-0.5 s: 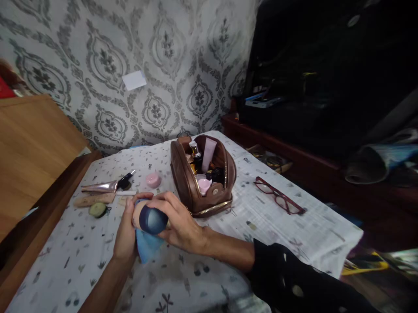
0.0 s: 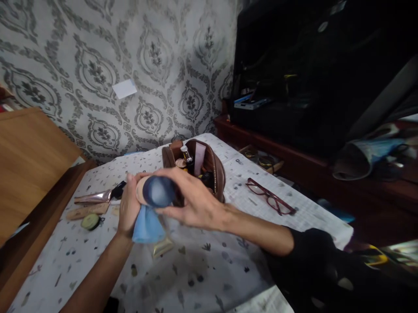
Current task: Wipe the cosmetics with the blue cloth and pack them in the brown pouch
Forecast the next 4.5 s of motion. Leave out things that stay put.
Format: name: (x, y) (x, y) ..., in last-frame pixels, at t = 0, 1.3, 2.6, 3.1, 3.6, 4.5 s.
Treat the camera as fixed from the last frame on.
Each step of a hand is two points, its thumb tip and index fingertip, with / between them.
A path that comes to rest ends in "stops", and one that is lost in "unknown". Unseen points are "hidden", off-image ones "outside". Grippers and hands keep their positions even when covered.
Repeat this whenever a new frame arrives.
jar with dark blue lid: (155, 191) (178, 149) hidden (180, 155) stops
blue cloth: (148, 225) (162, 191) (163, 195) (151, 228) (109, 235) (124, 231)
left hand: (130, 171)/(151, 177) (172, 183)/(176, 178) (173, 185)/(177, 175) (157, 208)/(160, 195) (101, 218)/(106, 209) (133, 217)/(131, 215)
right hand: (154, 212)/(151, 177) (180, 160)/(178, 151) (181, 158)/(176, 152) (173, 187)/(169, 184) (141, 238)/(135, 226) (143, 231)/(140, 212)

